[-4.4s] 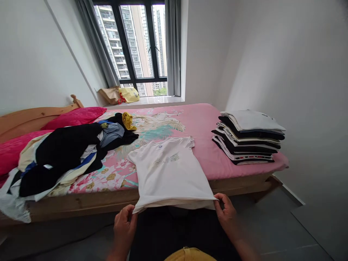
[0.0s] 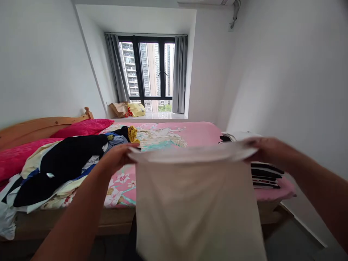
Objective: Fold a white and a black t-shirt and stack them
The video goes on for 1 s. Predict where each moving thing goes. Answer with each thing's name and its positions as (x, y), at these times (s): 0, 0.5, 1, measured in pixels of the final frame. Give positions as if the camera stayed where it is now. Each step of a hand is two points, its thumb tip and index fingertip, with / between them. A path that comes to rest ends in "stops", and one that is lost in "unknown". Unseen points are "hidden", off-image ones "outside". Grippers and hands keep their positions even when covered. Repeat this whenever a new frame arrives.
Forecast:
white t-shirt with green print and blue logo: (197, 203) (189, 146) (161, 167)
left hand: (131, 150)/(136, 145) (132, 110)/(133, 111) (116, 200)/(115, 200)

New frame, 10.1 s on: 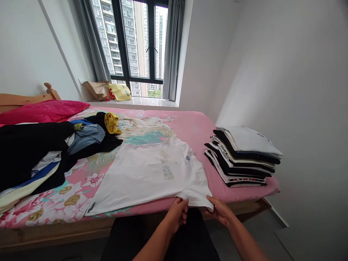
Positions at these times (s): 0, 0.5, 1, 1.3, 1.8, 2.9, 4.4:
white t-shirt with green print and blue logo: (155, 174) (154, 173) (153, 176) (152, 176) (149, 181) (154, 179) (154, 166)
left hand: (188, 197)/(185, 201) (181, 207)/(178, 217) (92, 209)/(86, 214) (91, 207)/(87, 211) (85, 211)/(83, 209) (130, 158)/(125, 154) (171, 152)/(173, 153)
right hand: (205, 195)/(205, 196) (203, 198)/(204, 204) (206, 199)/(205, 203) (206, 196)/(205, 204) (207, 206)/(207, 204) (172, 158)/(173, 154) (176, 149)/(174, 148)

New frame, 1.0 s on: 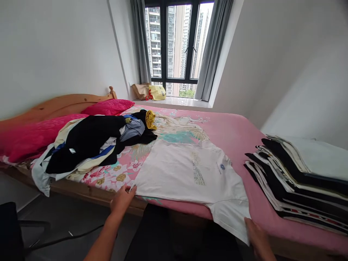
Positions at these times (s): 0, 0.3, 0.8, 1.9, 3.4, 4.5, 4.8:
white t-shirt with green print and blue logo: (185, 173) (184, 173) (181, 177) (184, 176) (184, 163) stops
left hand: (135, 186)/(130, 189) (134, 185)/(131, 186) (131, 186)/(129, 184) (163, 151)/(159, 147) (203, 152)/(205, 154) (205, 153)/(205, 148) (206, 153)/(205, 148)
right hand: (244, 216)/(242, 220) (245, 213)/(242, 221) (248, 225)/(246, 222) (204, 160)/(205, 155) (208, 150)/(206, 149) (214, 140)/(216, 143) (219, 146)/(222, 150)

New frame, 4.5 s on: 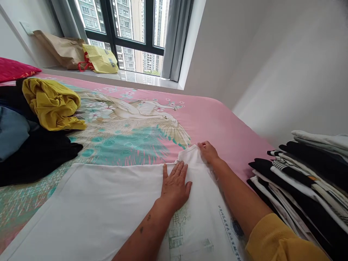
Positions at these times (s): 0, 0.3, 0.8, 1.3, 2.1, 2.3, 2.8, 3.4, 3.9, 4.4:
white t-shirt with green print and blue logo: (142, 217) (145, 219) (150, 219) (149, 224) (155, 228) (150, 243) outside outside outside outside
right hand: (199, 144)/(201, 148) (209, 157)/(213, 164) (217, 164)/(224, 175) (206, 181)/(206, 169) (236, 205)/(231, 187) (237, 206)/(232, 187) (237, 209)/(232, 191) (193, 239)/(189, 206) (240, 243)/(240, 215) outside

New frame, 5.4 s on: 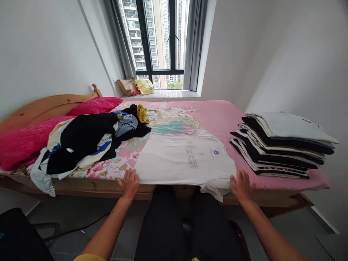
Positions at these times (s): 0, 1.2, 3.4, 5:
white t-shirt with green print and blue logo: (181, 158) (181, 156) (179, 146) (180, 157)
left hand: (136, 174)/(137, 168) (133, 179)/(131, 181) (142, 156)/(139, 158) unknown
right hand: (232, 175)/(236, 168) (224, 186)/(224, 185) (226, 158)/(228, 161) (232, 169)/(234, 173)

